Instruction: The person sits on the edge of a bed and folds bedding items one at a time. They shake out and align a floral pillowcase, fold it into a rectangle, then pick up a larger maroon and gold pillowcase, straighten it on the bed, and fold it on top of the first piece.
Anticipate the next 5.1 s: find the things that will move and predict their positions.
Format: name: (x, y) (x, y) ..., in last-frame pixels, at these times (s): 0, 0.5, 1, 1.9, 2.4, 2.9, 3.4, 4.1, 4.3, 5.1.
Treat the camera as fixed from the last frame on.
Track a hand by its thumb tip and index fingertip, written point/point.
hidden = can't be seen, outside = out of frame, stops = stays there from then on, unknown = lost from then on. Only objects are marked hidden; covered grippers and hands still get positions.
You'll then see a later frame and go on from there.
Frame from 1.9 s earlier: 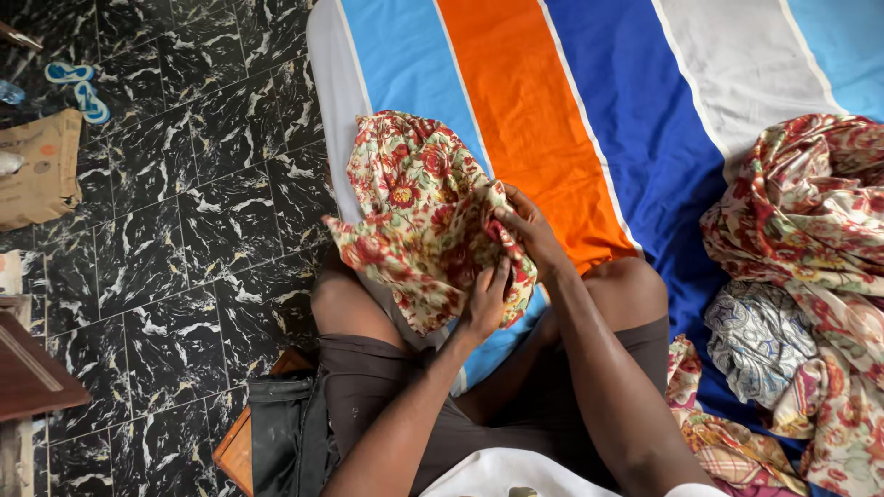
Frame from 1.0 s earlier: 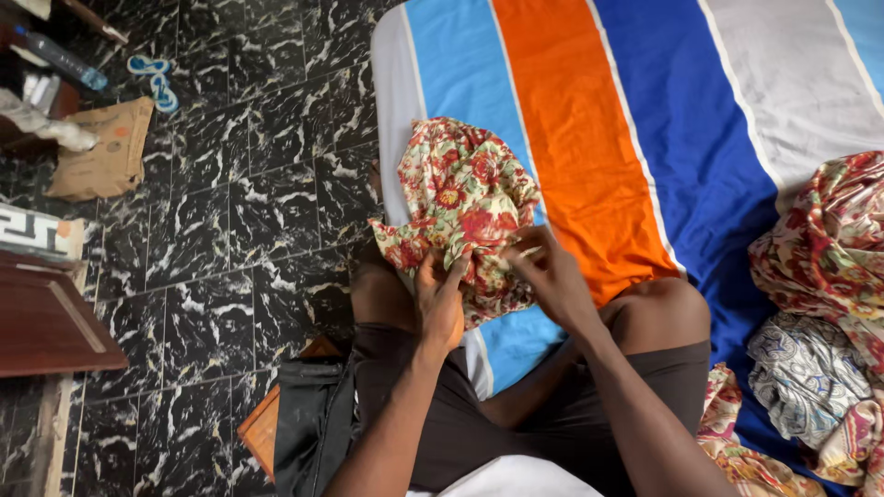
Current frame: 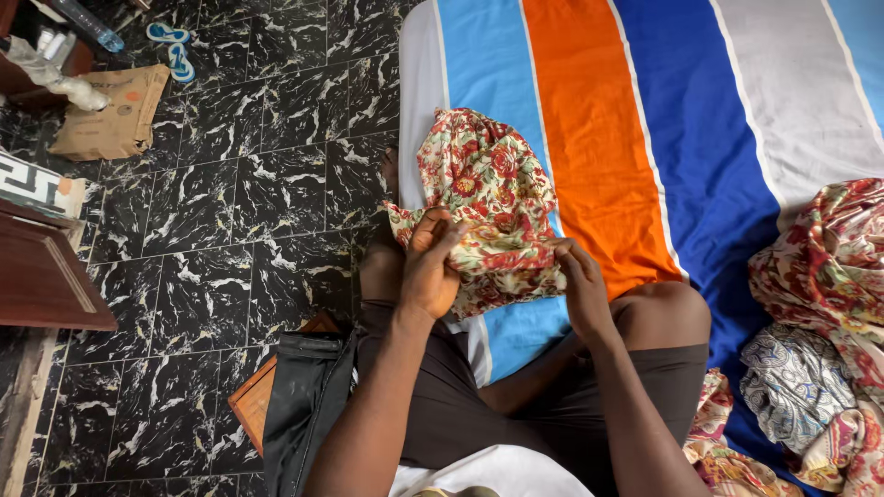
red floral cream pillowcase: (483, 214) (487, 219) (543, 237) (560, 248) (569, 197) (523, 140) (544, 82) (589, 112) (583, 117) (575, 132)
left hand: (458, 233)/(449, 222) (509, 250)/(502, 222) (447, 189)/(392, 156) (416, 200)/(411, 192) (415, 99)/(415, 94) (445, 2)/outside (469, 98)/(446, 70) (417, 154)/(421, 164) (453, 201)/(441, 185) (455, 195)/(436, 170)
right hand: (560, 250)/(543, 253) (560, 238)/(570, 237) (769, 211)/(731, 223) (795, 246)/(791, 256) (879, 104)/(858, 102) (700, 27)/(682, 39) (627, 102)/(642, 101) (666, 231)/(675, 230) (652, 248)/(689, 230) (624, 267)/(662, 222)

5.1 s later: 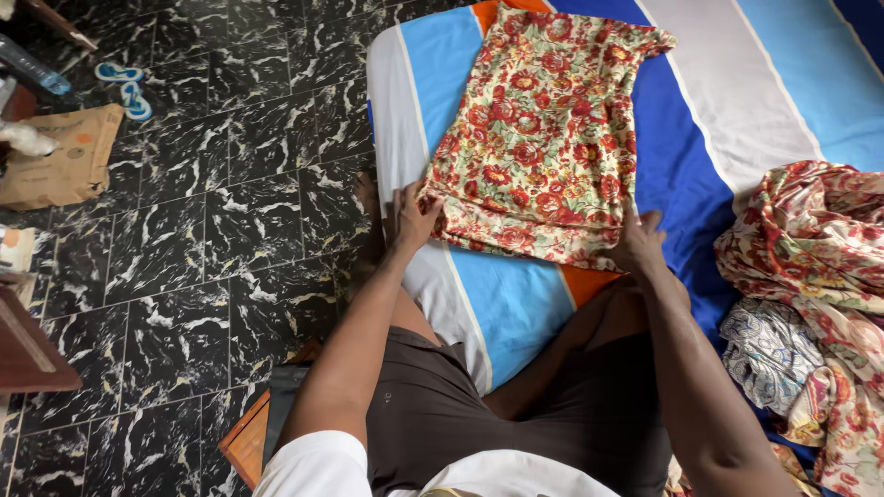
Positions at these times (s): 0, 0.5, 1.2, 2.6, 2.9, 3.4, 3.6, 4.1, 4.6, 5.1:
red floral cream pillowcase: (541, 138) (541, 154) (513, 193) (526, 130) (519, 124) (499, 131) (499, 136) (505, 138) (498, 141) (506, 143)
left hand: (441, 203)/(421, 182) (402, 213)/(399, 208) (343, 224)/(346, 227) (450, 72)/(457, 66) (384, 110)/(389, 105) (377, 152)/(367, 145) (379, 143)/(372, 140) (387, 156)/(382, 154) (346, 138)/(343, 139) (366, 155)/(366, 152)
right hand: (598, 253)/(624, 210) (601, 280)/(615, 296) (562, 332)/(557, 343) (600, 137)/(603, 137) (544, 210)/(535, 208) (476, 190)/(474, 187) (460, 202)/(458, 194) (438, 237)/(430, 231) (478, 267)/(477, 257) (496, 253)/(486, 204)

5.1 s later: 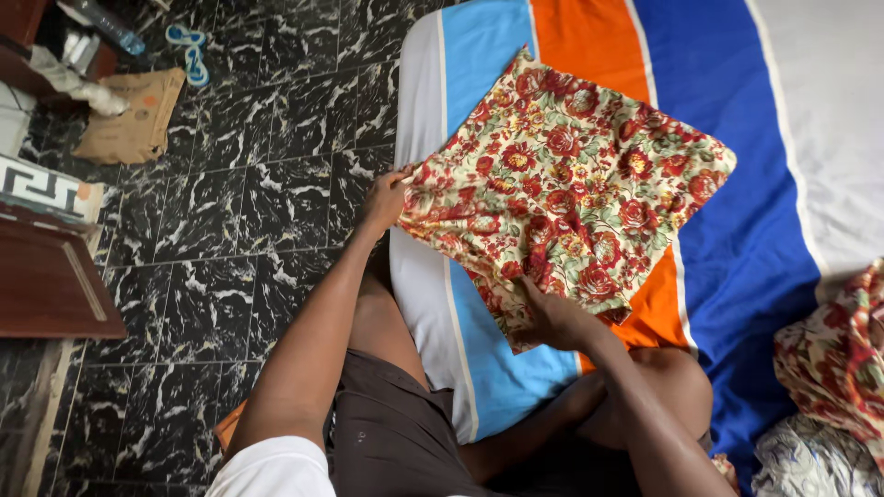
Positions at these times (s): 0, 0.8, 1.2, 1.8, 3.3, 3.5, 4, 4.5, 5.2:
red floral cream pillowcase: (559, 193) (569, 218) (545, 260) (587, 206) (606, 189) (601, 222) (599, 273) (616, 237) (635, 171)
left hand: (401, 182)/(404, 175) (399, 208)/(396, 204) (382, 273)/(378, 271) (433, 186)/(433, 198) (441, 187)/(445, 191) (446, 240)/(440, 238) (451, 325)/(455, 324) (462, 263)/(467, 241) (514, 144)/(493, 113)
right hand: (516, 335)/(518, 270) (566, 380)/(563, 368) (542, 465)/(524, 452) (690, 341)/(685, 329) (716, 318)/(711, 314) (726, 344)/(737, 330) (770, 397)/(758, 382) (846, 317)/(847, 308) (824, 119)/(836, 119)

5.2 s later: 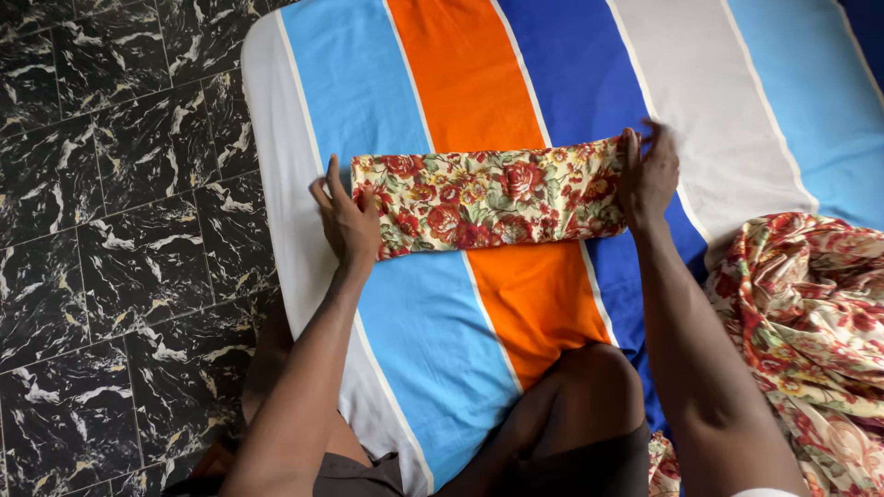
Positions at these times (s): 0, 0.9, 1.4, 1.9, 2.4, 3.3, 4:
red floral cream pillowcase: (490, 197) (502, 213) (493, 224) (445, 165) (436, 292) (433, 316) (406, 234)
left hand: (366, 187)/(334, 159) (419, 206)/(396, 178) (489, 196)/(460, 188) (379, 202)/(388, 181) (397, 373)/(403, 384) (493, 395)/(476, 339) (436, 345)/(408, 304)
right hand: (626, 131)/(635, 129) (643, 219)/(640, 217) (504, 248)/(499, 242) (511, 207)/(496, 199) (486, 350)/(488, 342) (494, 247)/(492, 244) (441, 317)/(456, 272)

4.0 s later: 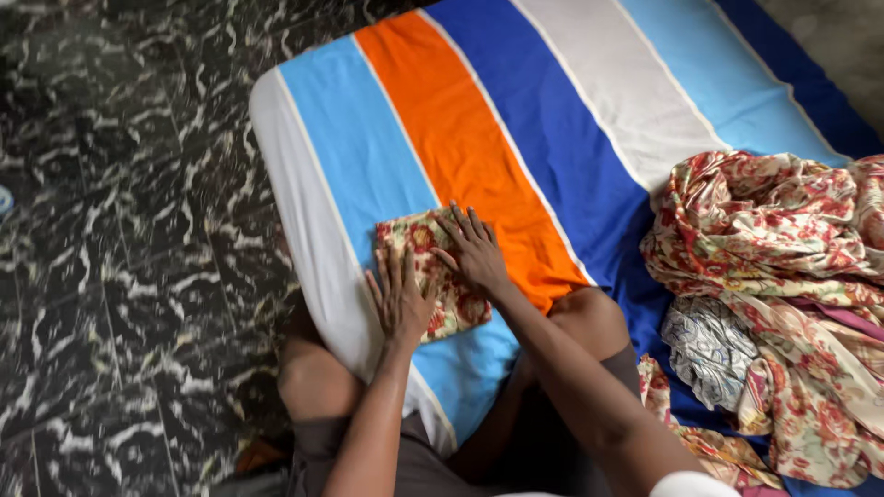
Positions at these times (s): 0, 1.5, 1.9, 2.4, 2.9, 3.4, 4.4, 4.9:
maroon and gold pillowcase: (711, 449) (711, 449) (666, 368) (844, 296) (459, 219) (372, 248) (415, 249) (412, 243)
large crumpled floral and maroon sheet: (773, 255) (757, 172) (544, 236) stops
left hand: (434, 276)/(406, 246) (640, 145)/(613, 89) (640, 224)/(646, 172) (698, 346)/(708, 306) (386, 194)/(386, 176) (346, 221)/(339, 211) (364, 229)/(358, 204) (354, 221)/(345, 203)
right hand: (435, 253)/(441, 214) (722, 210)/(744, 178) (643, 409)/(660, 378) outside (440, 170)/(435, 150) (322, 238)/(312, 220) (422, 353)/(412, 325) (419, 317)/(412, 287)

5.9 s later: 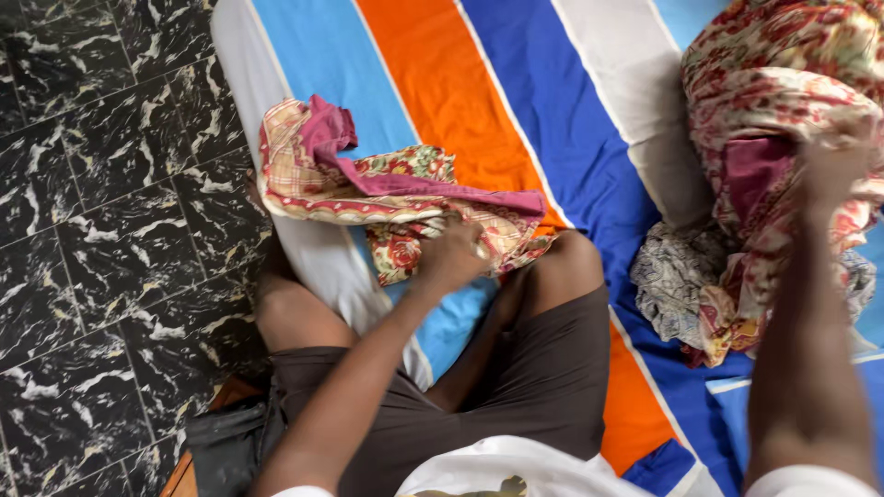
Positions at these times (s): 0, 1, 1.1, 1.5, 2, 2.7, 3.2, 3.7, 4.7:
maroon and gold pillowcase: (394, 193) (369, 167) (381, 168) (376, 166) (473, 220) (448, 266) (446, 253) (399, 199) (414, 152)
large crumpled floral and maroon sheet: (780, 152) (747, 145) stops
left hand: (476, 250)/(473, 231) (427, 192)/(430, 184) (406, 181)/(414, 174) (390, 177)/(400, 172) (452, 313)/(463, 302) (462, 286)/(457, 271) (368, 195)/(350, 177) (275, 78)/(292, 61) (234, 53)/(287, 36)
right hand: (787, 198)/(791, 179) (474, 189)/(466, 185) (466, 193)/(460, 190) (458, 150)/(453, 147) (525, 170)/(515, 183) (438, 174)/(422, 157) (420, 104)/(387, 69) (438, 166)/(409, 118) (487, 25)/(480, 14)

